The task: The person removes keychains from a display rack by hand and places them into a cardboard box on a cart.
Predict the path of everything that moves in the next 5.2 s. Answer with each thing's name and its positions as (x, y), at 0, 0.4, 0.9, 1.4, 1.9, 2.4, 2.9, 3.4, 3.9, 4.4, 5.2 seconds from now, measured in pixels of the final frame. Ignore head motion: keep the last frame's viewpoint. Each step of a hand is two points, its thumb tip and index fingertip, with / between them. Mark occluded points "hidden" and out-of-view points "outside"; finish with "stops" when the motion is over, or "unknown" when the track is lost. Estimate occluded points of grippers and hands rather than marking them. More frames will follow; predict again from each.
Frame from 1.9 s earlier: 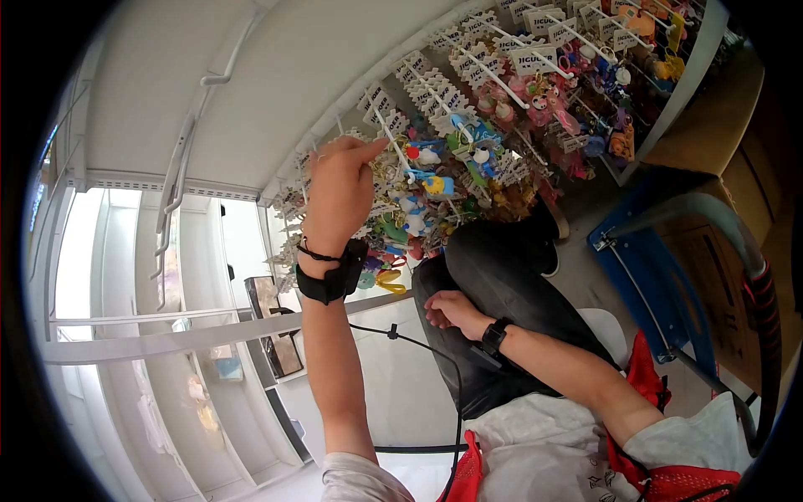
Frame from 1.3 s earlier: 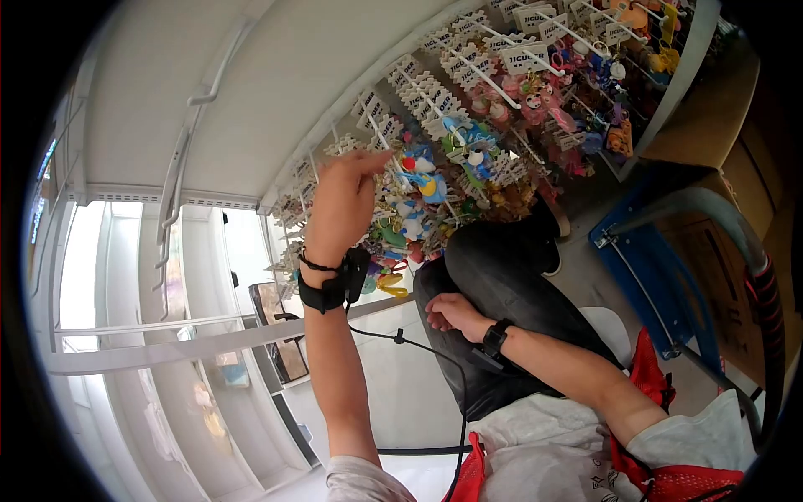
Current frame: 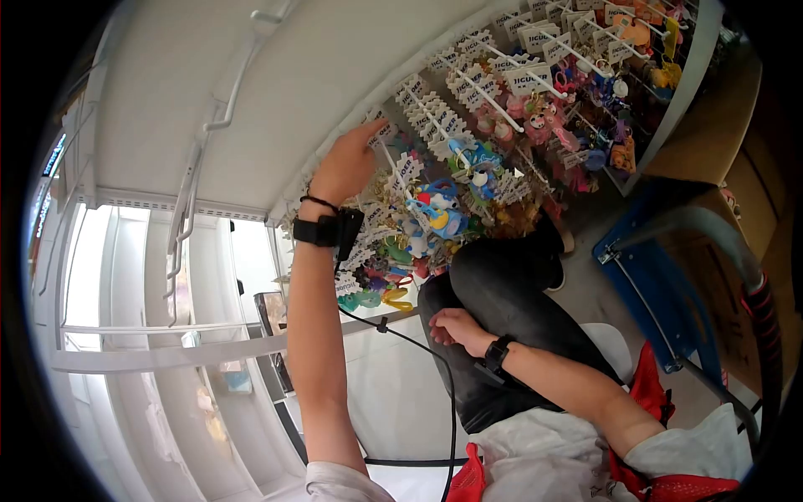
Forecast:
blue and yellow duck keychain bunch: (428, 203) (426, 204) (425, 203) (426, 202) (431, 200) (445, 209) stops
left hand: (359, 142)/(381, 119) (357, 126)/(376, 100) (361, 129)/(376, 96) (364, 124)/(372, 94) (371, 126)/(392, 110) (437, 174)/(468, 154) (440, 165)/(462, 152) (430, 155)/(451, 139) (421, 146)/(440, 136) (420, 150)/(447, 135) (416, 135)/(440, 120)

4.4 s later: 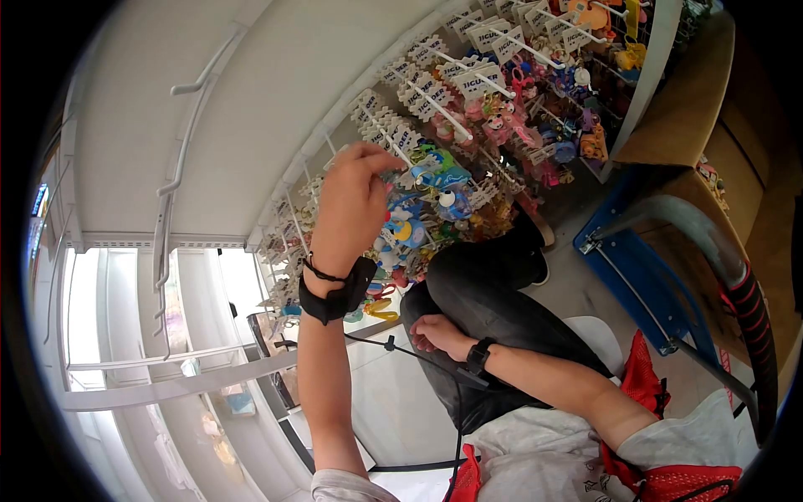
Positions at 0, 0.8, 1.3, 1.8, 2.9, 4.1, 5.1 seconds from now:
left hand: (370, 171)/(395, 152) (366, 156)/(389, 138) (353, 146)/(375, 124) (349, 144)/(374, 118) (342, 123)/(359, 88) (344, 114)/(370, 88) (346, 101)/(364, 87)

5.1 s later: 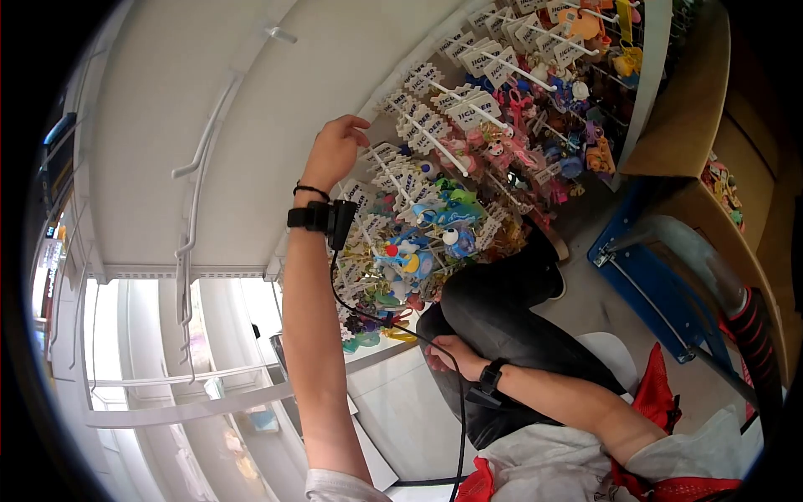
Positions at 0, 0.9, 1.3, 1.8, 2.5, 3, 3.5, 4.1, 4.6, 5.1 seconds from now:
pink keychain bunch: (437, 144) (452, 156) (452, 156) (455, 157) (453, 157) (451, 157) (449, 156) (475, 169) (496, 200) (640, 272)
left hand: (348, 139)/(365, 123) (391, 150)/(422, 133) (390, 149)/(417, 129) (391, 151)/(415, 130) (386, 141)/(409, 114) (385, 135)/(399, 110) (411, 123)/(414, 102) (456, 170)/(460, 110) (458, 184)/(474, 141) (424, 318)/(423, 290)
right hand: (428, 342)/(427, 352) (429, 345)/(426, 351) (428, 343)/(426, 351) (428, 343)/(426, 352) (426, 341)/(425, 352) (426, 341)/(426, 352) (427, 342)/(426, 351) (499, 245)/(490, 245) (483, 186)/(473, 175) (699, 240)/(651, 255)

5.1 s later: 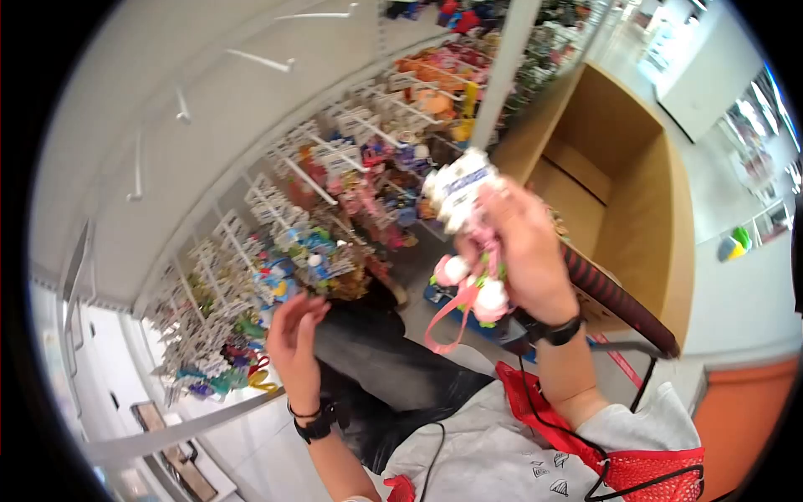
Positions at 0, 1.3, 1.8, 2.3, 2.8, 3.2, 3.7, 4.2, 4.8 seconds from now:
blue and green keychain bunch: (305, 241) (285, 246) (299, 252) (327, 261) (334, 265) (428, 202) hidden hidden hidden
blue and yellow duck keychain bunch: (271, 276) (271, 276) (271, 276) (271, 276) (271, 276) (271, 276) (271, 276) (266, 269) (288, 303)
left hand: (310, 311)/(305, 290) (223, 200)/(223, 190) (288, 203)/(280, 204) (314, 245)/(289, 223) (302, 245)/(304, 249) (422, 175)/(402, 160) (541, 150)/(535, 127) (210, 223)/(208, 212) (264, 292)/(258, 261)
right hand: (488, 180)/(467, 198) (291, 264)/(312, 205) (280, 255)/(303, 186) (308, 268)/(296, 223) (313, 269)/(310, 256) (406, 204)/(417, 141) (580, 127)/(635, 95) (264, 295)/(272, 242) (257, 297)/(251, 271)

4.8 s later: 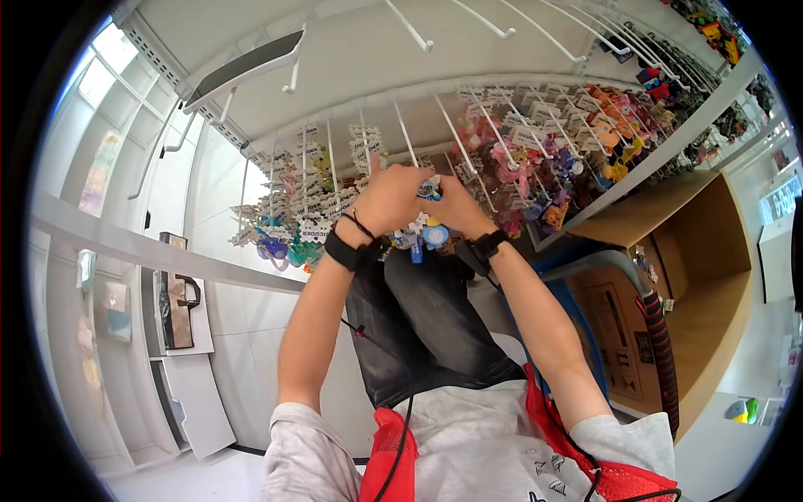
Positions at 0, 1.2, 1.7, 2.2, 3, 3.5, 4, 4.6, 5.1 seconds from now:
gold, white and blue keychain bunch: (368, 163) (368, 163) (373, 181) (381, 223) (689, 234) hidden hidden hidden hidden
white and blue keychain bunch: (341, 203) (341, 203) (341, 203) (341, 203) (341, 203) (341, 203) (348, 219) (531, 198) hidden
left hand: (421, 198)/(431, 170) (371, 277)/(378, 274) (362, 117)/(359, 110) (372, 199)/(377, 183) (386, 267)/(387, 246) (343, 284)/(346, 274) (336, 213)/(329, 204) (347, 251)/(362, 254) (362, 299)/(370, 297)
right hand: (409, 198)/(412, 175) (611, 206)/(634, 186) (367, 202)/(410, 153) (371, 205)/(374, 185) (735, 213)/(717, 203) (465, 240)/(477, 218) (350, 205)/(354, 202) (615, 172)/(596, 188) (566, 236)/(577, 220)

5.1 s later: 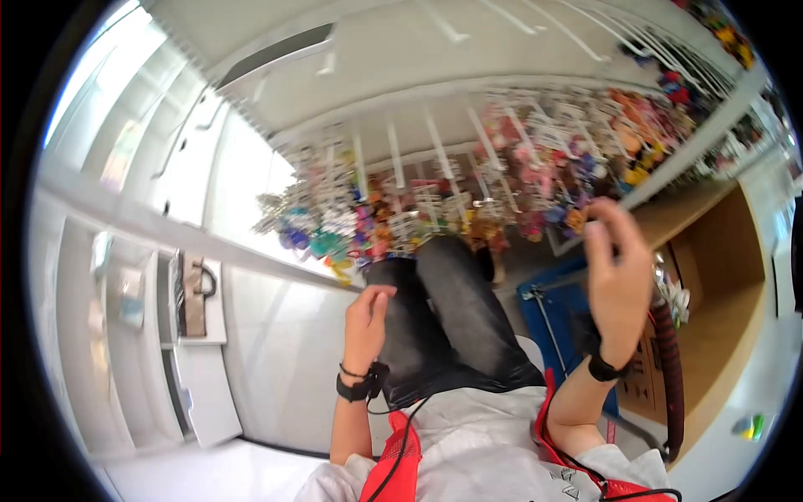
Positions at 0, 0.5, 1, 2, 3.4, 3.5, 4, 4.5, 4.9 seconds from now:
multicolored keychain bunch: (336, 188) (334, 195) (339, 189) (345, 235) (784, 278) (796, 258) hidden hidden hidden
teal and pink keychain bunch: (314, 213) (314, 213) (314, 213) (314, 213) (314, 213) (314, 213) (314, 213) (314, 213) (281, 193)
left hand: (383, 291)/(391, 289) (314, 135)/(318, 119) (324, 137)/(330, 123) (330, 226)/(328, 192) unknown
right hand: (593, 228)/(603, 213) (337, 229)/(363, 176) (331, 214)/(362, 163) (328, 222)/(345, 188) (798, 241)/(795, 226) unknown

